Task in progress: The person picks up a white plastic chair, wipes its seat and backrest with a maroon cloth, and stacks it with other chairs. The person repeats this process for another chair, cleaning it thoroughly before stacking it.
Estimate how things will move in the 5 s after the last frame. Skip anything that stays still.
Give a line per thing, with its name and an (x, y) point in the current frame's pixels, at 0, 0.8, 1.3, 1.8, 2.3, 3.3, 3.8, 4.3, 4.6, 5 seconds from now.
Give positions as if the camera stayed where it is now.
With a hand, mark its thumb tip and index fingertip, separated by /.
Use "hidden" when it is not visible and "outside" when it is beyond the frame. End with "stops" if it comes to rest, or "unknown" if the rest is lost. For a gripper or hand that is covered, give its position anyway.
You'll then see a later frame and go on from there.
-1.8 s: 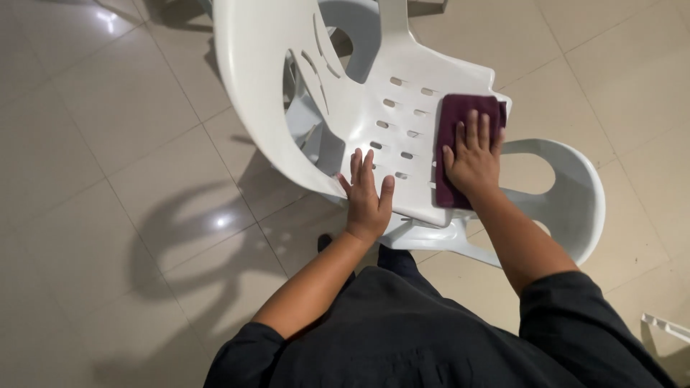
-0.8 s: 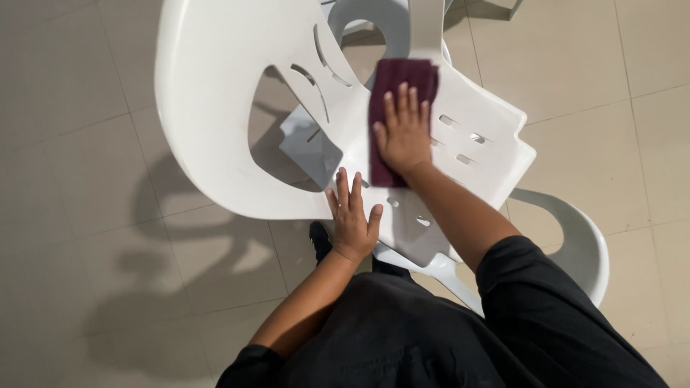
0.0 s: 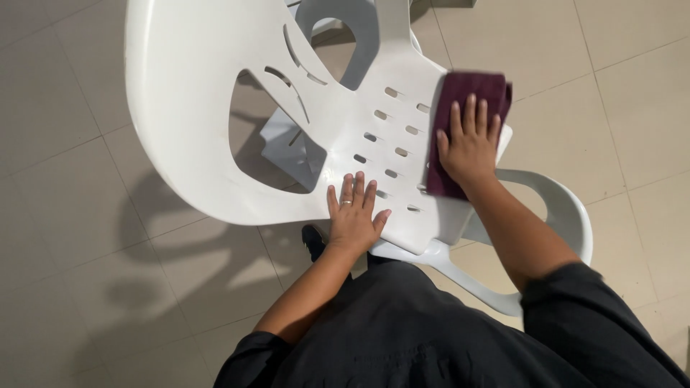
maroon cloth: (469, 131) (477, 141) (358, 212) (304, 224) (247, 3) (405, 41) outside (265, 28) (329, 119) (313, 101)
left hand: (387, 212)/(372, 182) (385, 213)/(372, 183) (320, 223)/(316, 205) (200, 2)/outside (191, 23)/outside (237, 94)/outside (239, 102)/outside (235, 90)/outside (238, 88)/outside (235, 85)/outside
right hand: (436, 134)/(452, 105) (451, 137)/(478, 112) (336, 202)/(340, 170) (329, 196)/(312, 186) (225, 38)/outside (371, 50)/(415, 29) outside (230, 84)/(235, 16) (306, 153)/(332, 110) (279, 134)/(332, 88)

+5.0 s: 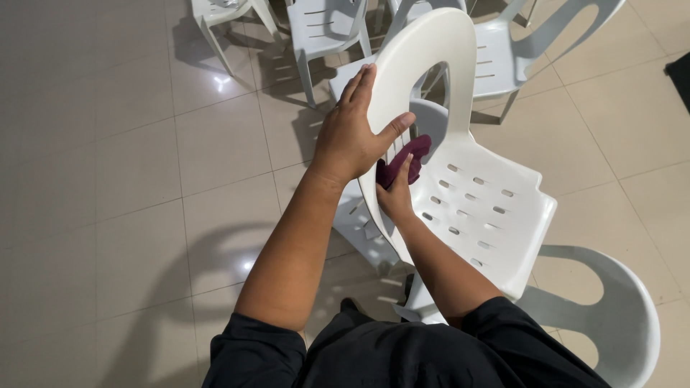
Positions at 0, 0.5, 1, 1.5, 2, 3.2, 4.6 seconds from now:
maroon cloth: (402, 162) (410, 191) (407, 82) (398, 80) (401, 64) (393, 105) (404, 61)
left hand: (413, 120)/(366, 65) (413, 120)/(371, 64) (406, 107)/(365, 63) (401, 101)/(363, 65) (392, 95)/(361, 59) (391, 87)/(364, 54) (432, 125)/(346, 70)
right hand: (374, 183)/(416, 155) (399, 204)/(404, 180) (395, 100)/(391, 65) (374, 106)/(382, 67) (376, 84)/(383, 47) (377, 143)/(379, 104) (376, 92)/(385, 55)

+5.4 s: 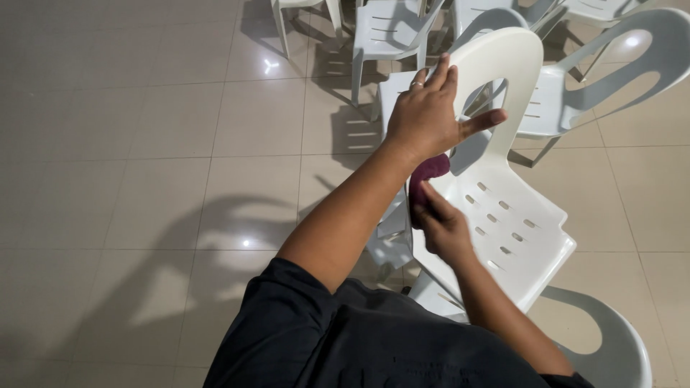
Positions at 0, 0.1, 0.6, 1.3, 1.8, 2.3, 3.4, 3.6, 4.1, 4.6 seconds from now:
maroon cloth: (427, 185) (431, 205) (474, 93) (442, 193) (433, 158) (429, 174) (482, 258) (443, 288) (466, 238) (497, 249)
left hand: (502, 125)/(448, 65) (501, 126)/(449, 66) (494, 135)/(443, 72) (488, 152)/(449, 83) (495, 148)/(457, 71) (487, 104)/(460, 56) (477, 276)/(479, 226) (485, 274)/(477, 223) (478, 269)/(453, 231) (468, 263)/(437, 231)
right hand: (420, 204)/(426, 179) (439, 194)/(440, 176) (416, 122)/(453, 96) (432, 199)/(436, 175) (437, 156)/(437, 137) (449, 139)/(433, 130) (487, 262)/(495, 241) (451, 255)/(457, 236) (446, 240)/(448, 215) (477, 244)/(480, 224)

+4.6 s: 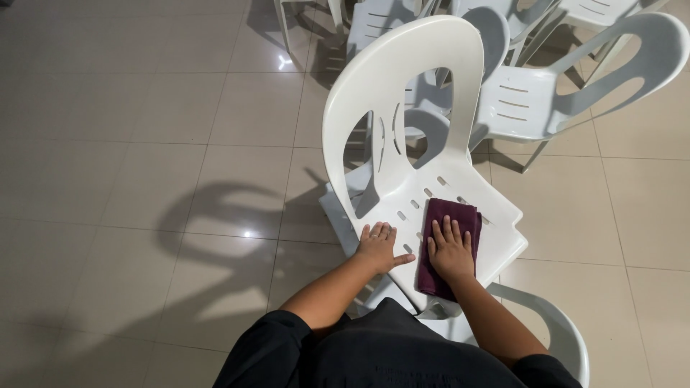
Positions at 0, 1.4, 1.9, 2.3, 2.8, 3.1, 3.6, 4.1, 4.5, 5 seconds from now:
maroon cloth: (448, 247) (412, 263) (414, 263) (415, 265) (415, 265) (415, 265) (416, 265) (413, 266) (419, 281) (416, 234)
left hand: (414, 258)/(392, 225) (420, 296)/(404, 255) (422, 275)/(402, 265) (416, 280)/(398, 249) (415, 277)/(398, 249) (415, 279)/(399, 245) (414, 289)/(399, 247) (413, 292)/(398, 247) (415, 286)/(399, 240) (412, 277)/(398, 233)
right hand: (429, 241)/(435, 221) (423, 250)/(427, 225) (406, 255)/(404, 233) (407, 255)/(404, 234) (406, 255)/(405, 234) (404, 257)/(403, 236) (405, 255)/(403, 235) (404, 256)/(403, 235) (406, 275)/(403, 252) (402, 229)/(408, 206)

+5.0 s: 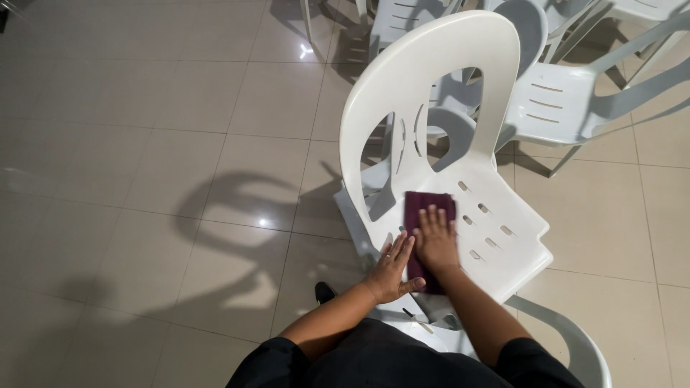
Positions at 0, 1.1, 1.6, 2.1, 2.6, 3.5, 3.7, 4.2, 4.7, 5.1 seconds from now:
maroon cloth: (431, 239) (448, 212) (453, 249) (451, 297) (522, 274) (502, 264) (518, 265) (485, 288) (445, 308) (419, 316)
left hand: (424, 285)/(412, 238) (433, 294)/(424, 246) (429, 292)/(422, 251) (422, 295)/(425, 264) (470, 281)/(465, 236) (478, 286)/(485, 239) (476, 285)/(482, 240) (484, 270)/(490, 243) (460, 295)/(475, 272) (473, 298)/(487, 272)
right hand: (417, 233)/(424, 210) (437, 207)/(443, 187) (445, 238)/(462, 222) (425, 289)/(457, 281) (512, 257)/(547, 253) (511, 240)/(495, 246) (528, 231)/(510, 243) (471, 280)/(500, 265) (425, 302)/(448, 306) (428, 319)/(422, 313)

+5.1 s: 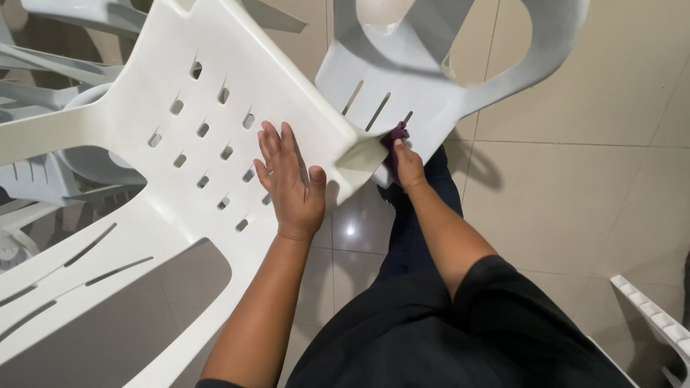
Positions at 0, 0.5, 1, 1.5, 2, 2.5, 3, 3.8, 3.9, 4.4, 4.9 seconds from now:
maroon cloth: (395, 149) (388, 165) (307, 209) (214, 227) (186, 112) (251, 151) (230, 247) (233, 269) (243, 280) (202, 144) (165, 115)
left hand: (317, 168)/(283, 125) (330, 172)/(289, 130) (244, 234)/(235, 195) (228, 294)/(196, 267) (226, 263)/(202, 254) (231, 265)/(203, 257) (236, 279)/(197, 268) (231, 320)/(187, 316) (225, 326)/(186, 321) (307, 236)/(269, 235) (311, 235)/(271, 232)
right hand: (396, 141)/(393, 141) (392, 160)/(388, 155) (302, 221)/(291, 166) (225, 251)/(198, 229) (179, 146)/(148, 111) (249, 183)/(219, 161) (256, 265)/(221, 255) (272, 290)/(232, 279) (279, 293)/(242, 285) (205, 180)/(173, 155) (161, 153)/(131, 124)

